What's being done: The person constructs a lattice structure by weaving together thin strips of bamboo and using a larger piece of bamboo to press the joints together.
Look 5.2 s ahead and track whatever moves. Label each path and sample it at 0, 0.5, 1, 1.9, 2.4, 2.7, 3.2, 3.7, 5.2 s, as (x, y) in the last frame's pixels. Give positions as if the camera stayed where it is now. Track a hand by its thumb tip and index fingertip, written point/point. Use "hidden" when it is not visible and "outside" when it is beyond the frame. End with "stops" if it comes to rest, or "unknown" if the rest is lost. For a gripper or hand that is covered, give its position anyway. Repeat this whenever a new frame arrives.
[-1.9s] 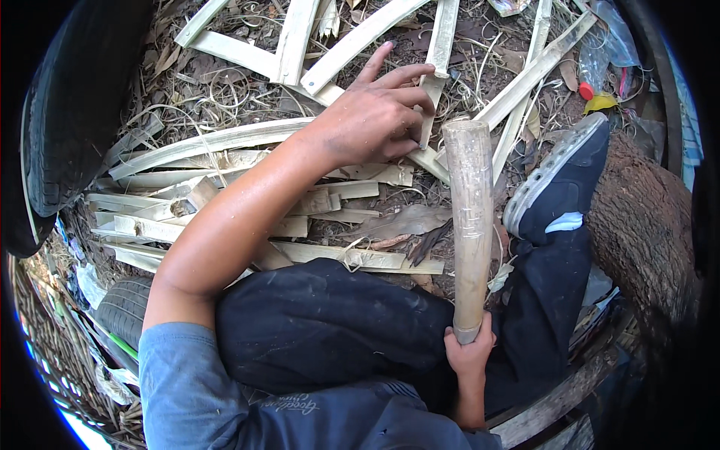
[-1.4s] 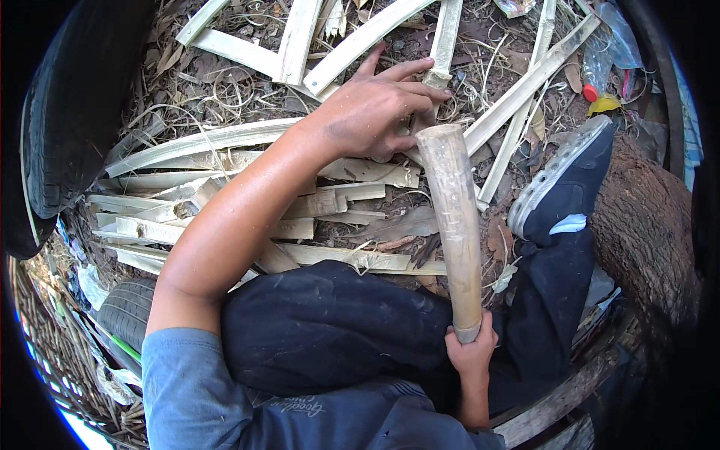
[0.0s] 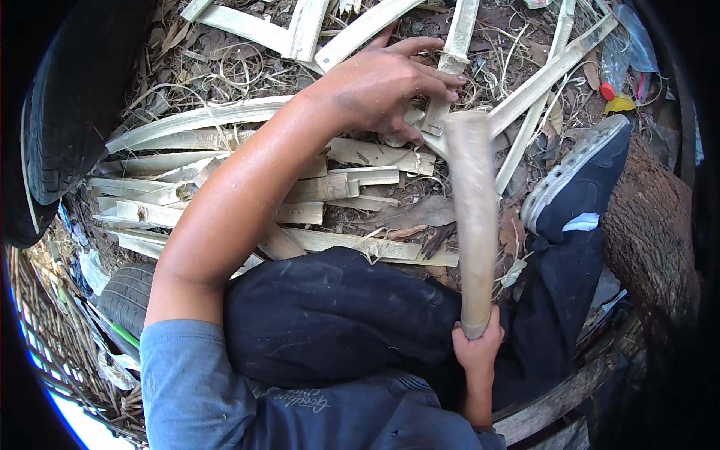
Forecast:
thick bamboo pole: (476, 225) (488, 221) (510, 227) (472, 216) (522, 234) (491, 224) (465, 226) (507, 226) (487, 227)
left hand: (414, 133)/(447, 94) (416, 125)/(443, 97) (416, 124)/(442, 96) (418, 126)/(439, 97) (417, 123)/(442, 94) (419, 124)/(441, 94) (408, 122)/(439, 96) (418, 123)/(442, 95) (414, 121)/(432, 94)

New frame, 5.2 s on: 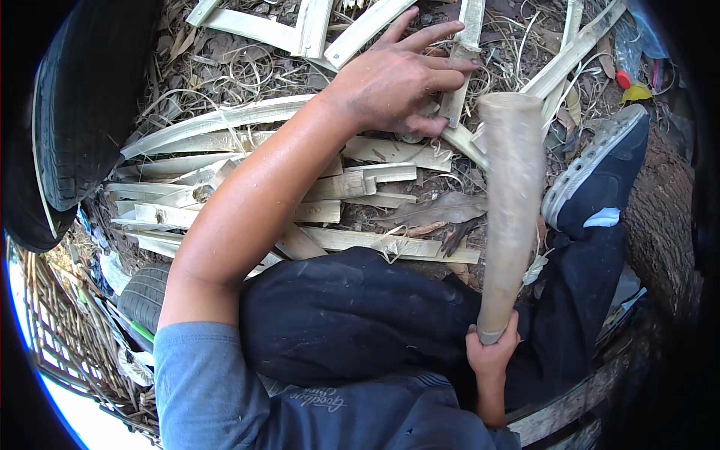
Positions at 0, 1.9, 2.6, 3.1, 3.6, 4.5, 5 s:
thick bamboo pole: (509, 223) (553, 232) (491, 216) (503, 222) (595, 256) (539, 220) (483, 214)
left hand: (431, 116)/(448, 87) (434, 118)/(465, 87) (434, 122)/(465, 85) (438, 123)/(466, 85) (441, 116)/(463, 82) stops

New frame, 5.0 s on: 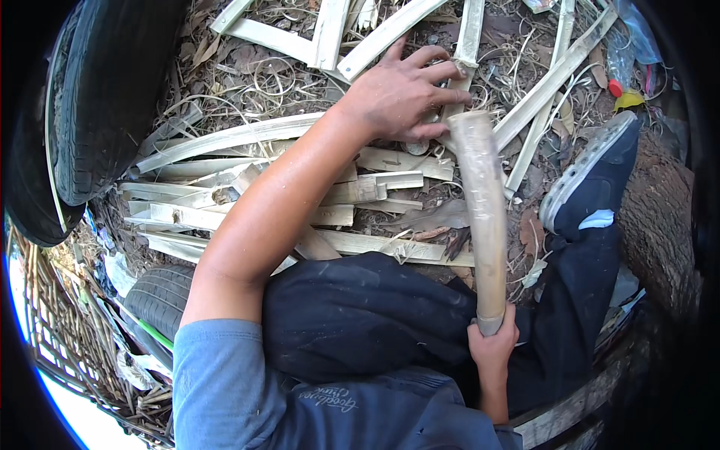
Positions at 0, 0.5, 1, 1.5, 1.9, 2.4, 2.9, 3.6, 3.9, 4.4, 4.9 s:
thick bamboo pole: (486, 222) (547, 230) (486, 218) (502, 219) (513, 217) (526, 219) (489, 219) (552, 243) (548, 245) (559, 239) (554, 218)
bamboo lattice frame: (470, 28) (470, 28) (470, 28) (470, 28) (470, 28) (470, 28) (470, 28) (470, 28) outside outside outside
left hand: (444, 123)/(471, 95) (448, 129)/(472, 101) (444, 122)/(464, 90) (440, 125)/(464, 93) (445, 125)/(471, 91) (449, 123)/(487, 74) (440, 141)/(485, 74) (389, 114)/(437, 75) (399, 107)/(434, 72) (435, 80)/(450, 20) outside/(412, 2)
right hand: (478, 324)/(498, 305) (484, 328)/(506, 310) (483, 324)/(503, 305) (481, 325)/(502, 304) (485, 323)/(506, 305) (487, 320)/(504, 302) (483, 319)/(501, 299) (496, 326)/(516, 312) (492, 322)/(508, 303) (502, 314)/(518, 295) (500, 297)/(517, 277)

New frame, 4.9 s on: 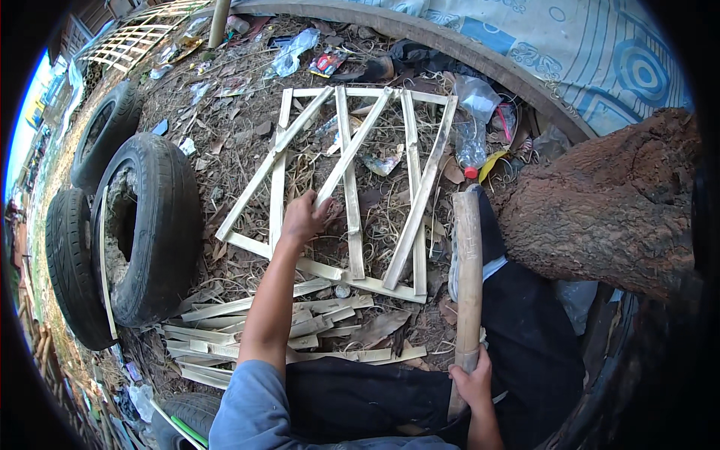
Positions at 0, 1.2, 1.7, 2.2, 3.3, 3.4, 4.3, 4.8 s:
thick bamboo pole: (469, 292) (402, 243) (401, 263) (420, 256) (422, 261) (411, 268) (426, 256) (405, 269)
bamboo lattice frame: (348, 186) (328, 159) stops
left hand: (330, 199)/(318, 208) (343, 239)/(348, 216) (341, 241)/(347, 211) (341, 240)/(344, 207) (336, 240)/(350, 199) unknown
right hand: (451, 367)/(464, 348) (396, 318)/(409, 298) (408, 337)/(427, 315) (421, 341)/(438, 317) (422, 343)/(437, 322) (424, 344)/(437, 322) (417, 342)/(433, 323) (421, 344)/(439, 321)

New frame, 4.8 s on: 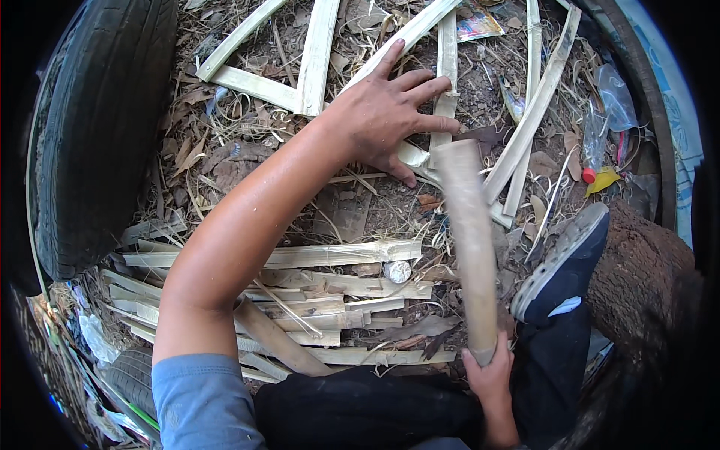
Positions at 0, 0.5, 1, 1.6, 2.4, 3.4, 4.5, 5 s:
thick bamboo pole: (474, 250) (490, 244) (500, 247) (478, 246) (486, 241) (553, 251) (547, 239) (468, 245)
right hand: (466, 357)/(492, 334) (467, 352)/(489, 331) (467, 351)/(491, 328) (466, 355)/(490, 332) (466, 342)/(489, 321) (465, 350)/(496, 327) (479, 339)/(505, 318) (465, 343)/(493, 324)

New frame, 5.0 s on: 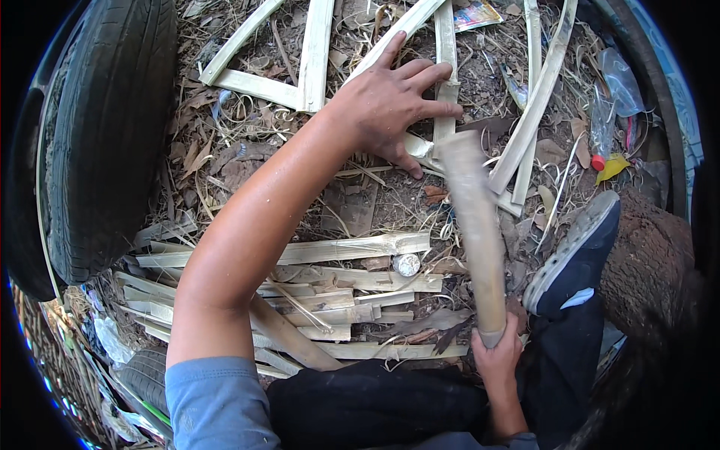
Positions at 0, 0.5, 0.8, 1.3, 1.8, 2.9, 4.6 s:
thick bamboo pole: (479, 236) (488, 236) (588, 256) (502, 229) (501, 228) (568, 242) (555, 238)

